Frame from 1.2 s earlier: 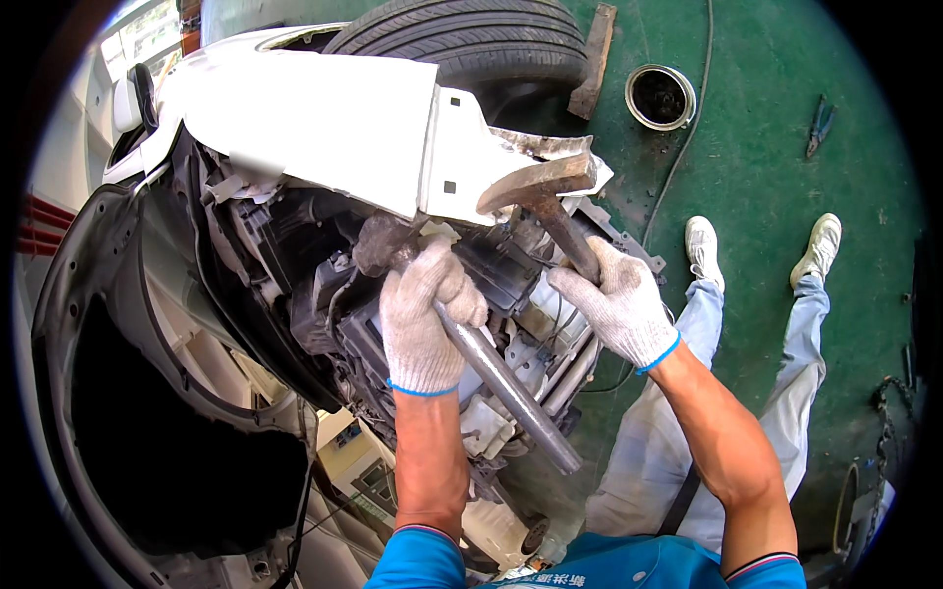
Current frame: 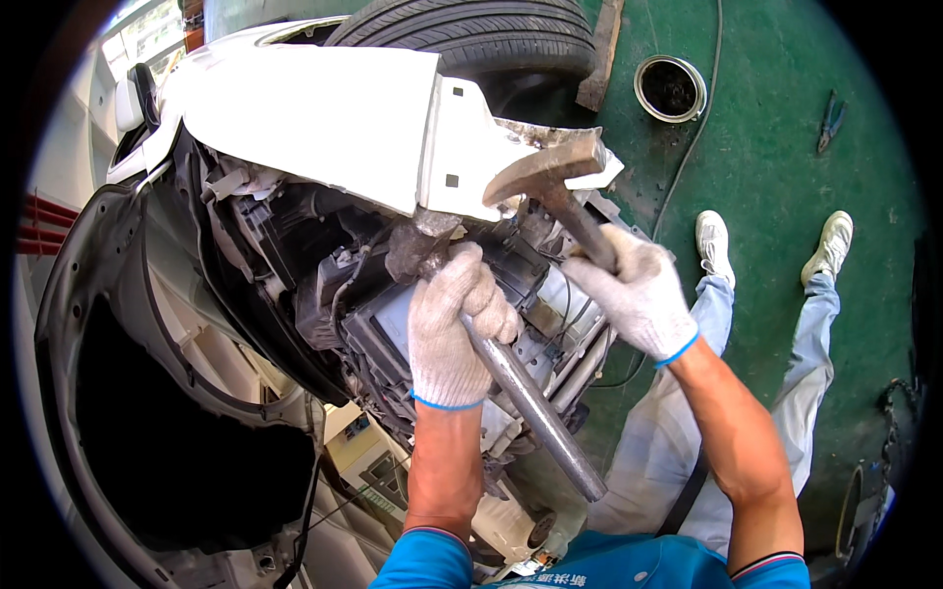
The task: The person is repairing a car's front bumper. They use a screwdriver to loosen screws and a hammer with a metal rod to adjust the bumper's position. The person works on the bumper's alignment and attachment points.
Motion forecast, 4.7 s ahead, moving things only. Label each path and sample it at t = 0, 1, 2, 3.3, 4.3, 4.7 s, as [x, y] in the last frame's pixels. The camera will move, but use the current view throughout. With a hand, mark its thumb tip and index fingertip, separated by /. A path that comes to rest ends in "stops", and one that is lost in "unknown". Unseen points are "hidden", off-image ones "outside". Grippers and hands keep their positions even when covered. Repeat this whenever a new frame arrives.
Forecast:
heavy block-head hammer with steel pipe handle: [489, 350] [482, 339] [483, 344] [524, 338] [580, 371] [668, 382]
slim cross-peen body hammer: [582, 228] [630, 217] [744, 202] [645, 216] [755, 263] [765, 329]
left hand: [461, 255]/[477, 260] [451, 253]/[469, 250] [457, 255]/[470, 257] [501, 254]/[521, 250] [566, 302]/[578, 306] [658, 333]/[664, 341]
right hand: [576, 266]/[587, 258] [618, 248]/[619, 231] [638, 224]/[641, 212] [581, 260]/[595, 247] [734, 282]/[743, 278] [744, 351]/[752, 343]

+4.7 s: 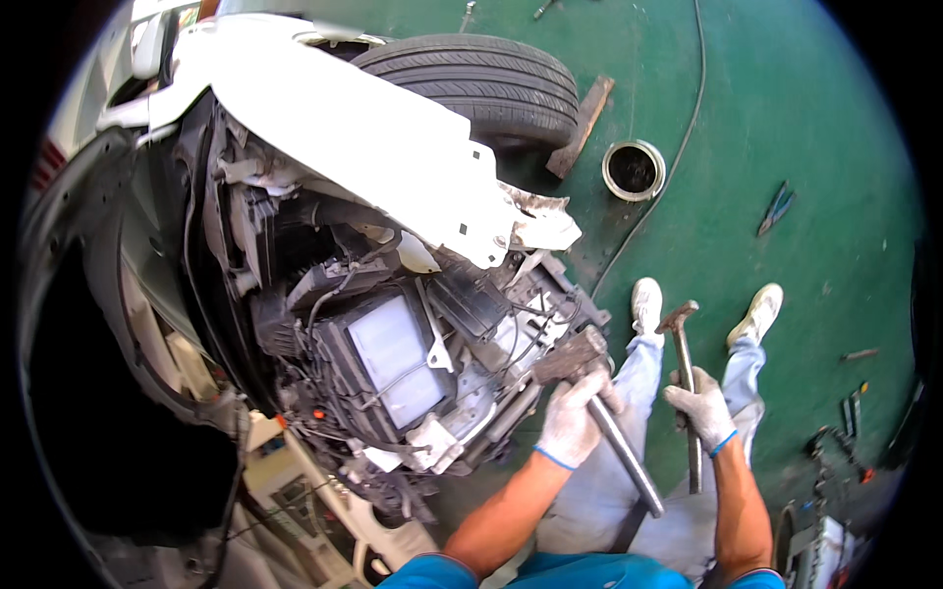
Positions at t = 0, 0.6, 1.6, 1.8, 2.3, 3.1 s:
heavy block-head hammer with steel pipe handle: [601, 412] [593, 416] [602, 431] [561, 443] [552, 426] [612, 464]
slim cross-peen body hammer: [687, 375] [693, 355] [684, 350] [685, 335] [665, 353] [671, 384]
left hand: [595, 371]/[599, 378] [591, 367]/[593, 370] [620, 393]/[624, 401] [579, 420]/[583, 415] [579, 433]/[562, 393] [648, 473]/[663, 422]
right hand: [668, 392]/[675, 387] [681, 383]/[676, 375] [677, 368]/[664, 376] [669, 367]/[663, 372] [642, 400]/[649, 394] [667, 377]/[649, 382]

